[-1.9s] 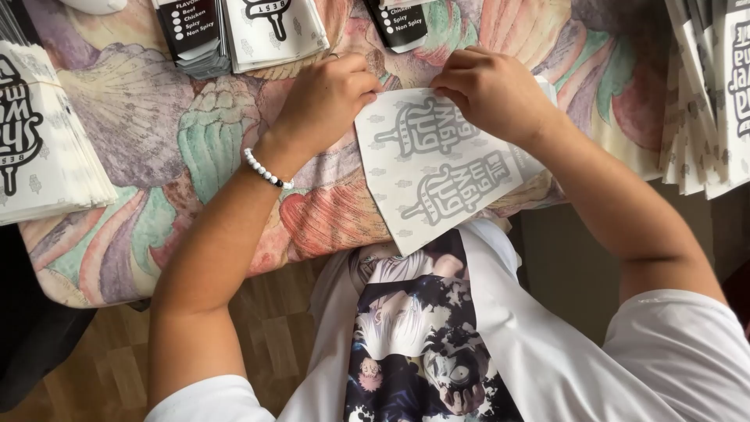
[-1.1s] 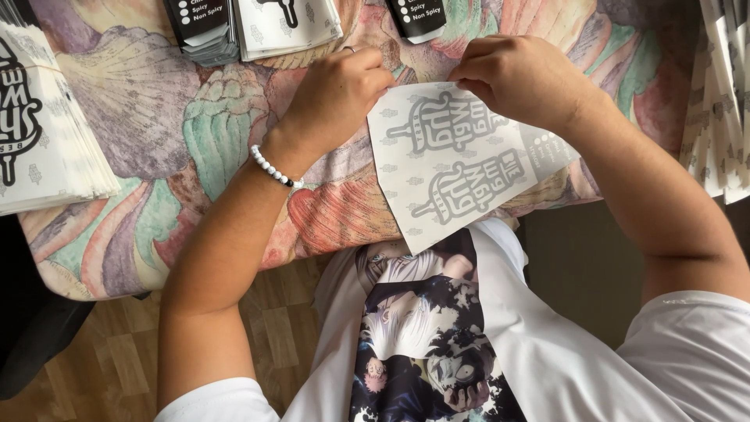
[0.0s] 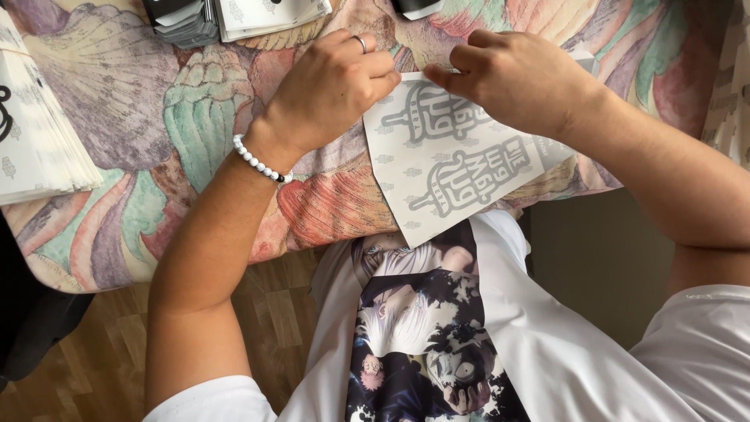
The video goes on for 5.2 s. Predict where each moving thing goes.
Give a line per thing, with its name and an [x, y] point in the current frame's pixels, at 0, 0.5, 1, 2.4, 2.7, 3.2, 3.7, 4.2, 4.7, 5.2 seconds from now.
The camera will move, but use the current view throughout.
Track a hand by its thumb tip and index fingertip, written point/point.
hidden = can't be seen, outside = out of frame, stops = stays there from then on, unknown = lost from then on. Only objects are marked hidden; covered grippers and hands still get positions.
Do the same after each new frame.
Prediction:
printed paper shawarma wrapper: [459, 149] [461, 148] [470, 150] [475, 145] [475, 147] [479, 143] [478, 148] [477, 144] [474, 150] [479, 155]
left hand: [399, 70]/[369, 88] [384, 83]/[364, 87] [394, 103]/[417, 68] [398, 115]/[444, 71] [402, 111]/[445, 75] [411, 118]/[455, 75] [419, 120]/[436, 72] [409, 101]/[422, 72] [407, 121]/[420, 73] [412, 119]/[432, 74]
right hand: [471, 73]/[432, 71] [468, 77]/[413, 73] [456, 82]/[416, 71] [555, 71]/[496, 66] [550, 74]/[479, 65] [563, 71]/[559, 70] [496, 81]/[474, 68] [576, 84]/[560, 68] [478, 95]/[478, 79] [452, 104]/[452, 101]

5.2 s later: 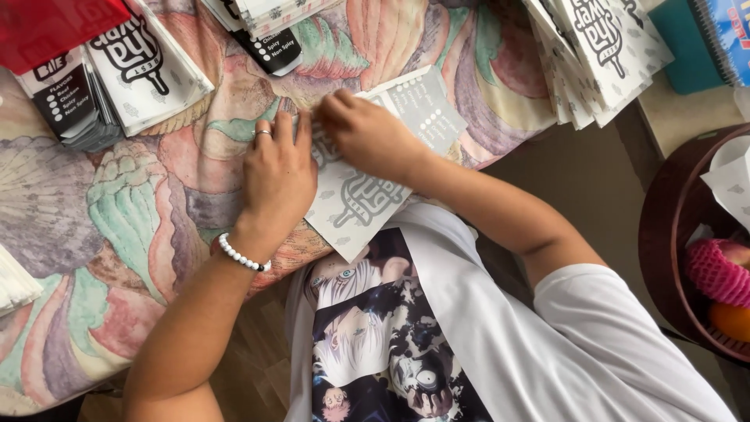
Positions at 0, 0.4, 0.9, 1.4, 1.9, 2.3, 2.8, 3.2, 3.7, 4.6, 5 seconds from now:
printed paper shawarma wrapper: [369, 164] [366, 159] [368, 159] [363, 158] [361, 156] [374, 155] [384, 75] [328, 18] [353, 78] [360, 91] [364, 97]
left hand: [305, 152]/[304, 113] [299, 151]/[298, 118] [299, 155]/[296, 119] [300, 151]/[303, 114] [301, 152]/[305, 116] [360, 137]/[338, 89] [343, 86]/[328, 81] [310, 83]/[304, 59] [157, 130]/[217, 46] [272, 117]/[271, 113] [274, 120]/[273, 114]
right hand: [329, 130]/[329, 128] [402, 92]/[406, 94] [329, 129]/[330, 131] [371, 115]/[373, 117] [399, 95]/[399, 98] [416, 84]/[413, 83] [455, 71]/outside [402, 61]/outside [408, 21]/[400, 11] [338, 146]/[337, 135] [334, 187]/[334, 171]

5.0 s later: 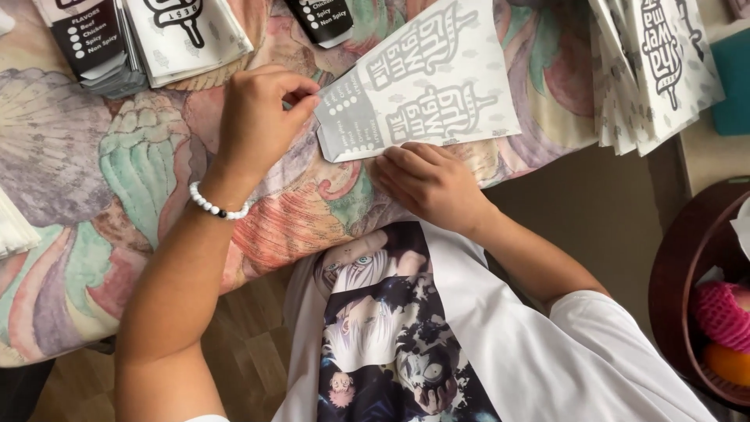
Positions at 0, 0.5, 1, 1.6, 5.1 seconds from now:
printed paper shawarma wrapper: [422, 88] [413, 79] [416, 76] [408, 87] [414, 101]
left hand: [319, 96]/[320, 90] [305, 73]/[307, 73] [317, 78]/[310, 57] [312, 78]/[313, 76] [325, 141]/[330, 140]
right hand: [374, 178]/[377, 161] [506, 46]/outside [476, 55]/[486, 26] [433, 111]/[441, 104] unknown

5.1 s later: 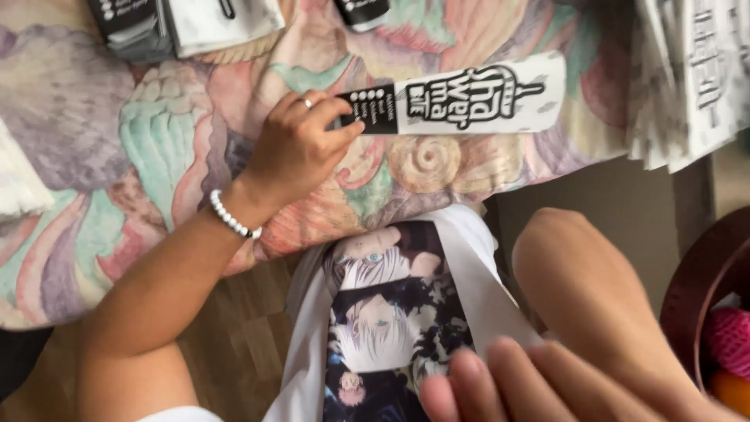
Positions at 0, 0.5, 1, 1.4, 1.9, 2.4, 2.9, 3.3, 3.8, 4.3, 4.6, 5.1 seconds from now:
left hand: [356, 134]/[361, 132] [355, 136]/[363, 133] [360, 141]/[369, 141] [363, 140]/[371, 143] [360, 142]/[375, 137] [355, 137]/[372, 131] [346, 138]/[374, 132] [351, 139]/[364, 146] [347, 140]/[374, 135] [360, 141]/[379, 137] [370, 138]/[375, 144] [380, 142]/[381, 141]

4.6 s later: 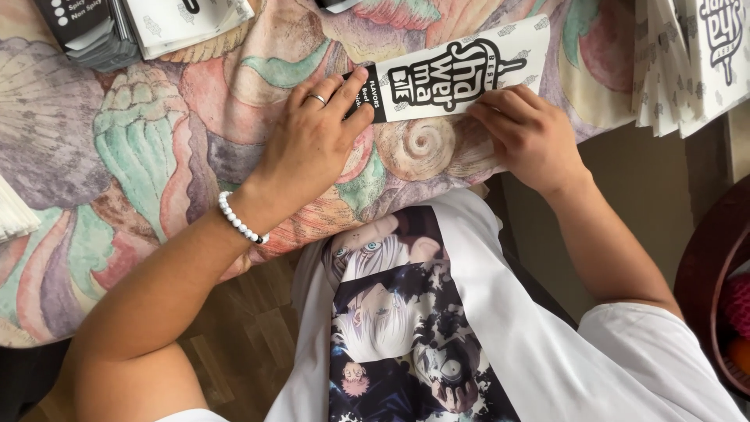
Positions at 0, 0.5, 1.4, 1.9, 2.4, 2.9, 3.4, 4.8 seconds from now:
left hand: [353, 120]/[358, 125] [363, 122]/[365, 121] [352, 126]/[368, 114] [365, 127]/[389, 114] [364, 112]/[389, 111] [353, 110]/[389, 104] [382, 115]/[395, 93] [354, 116]/[402, 87]
right hand: [489, 112]/[468, 108] [473, 115]/[464, 105] [484, 33]/[459, 40] [464, 110]/[452, 103] [510, 104]/[486, 102] [504, 106]/[487, 102] [491, 105]/[483, 95] [495, 112]/[480, 110]

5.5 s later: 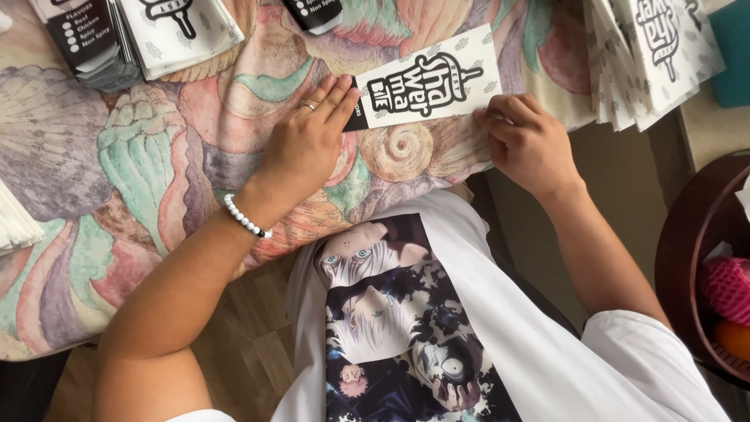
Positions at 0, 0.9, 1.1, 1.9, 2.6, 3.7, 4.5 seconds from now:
printed paper shawarma wrapper: [410, 88] [439, 80] [425, 64] [681, 19] outside stops
left hand: [335, 124]/[360, 90] [409, 63]/[411, 53] [363, 24]/[359, 42] outside outside outside outside
right hand: [488, 117]/[476, 119] [431, 104]/[448, 42] [492, 41]/[487, 43] outside/[708, 13] outside outside outside

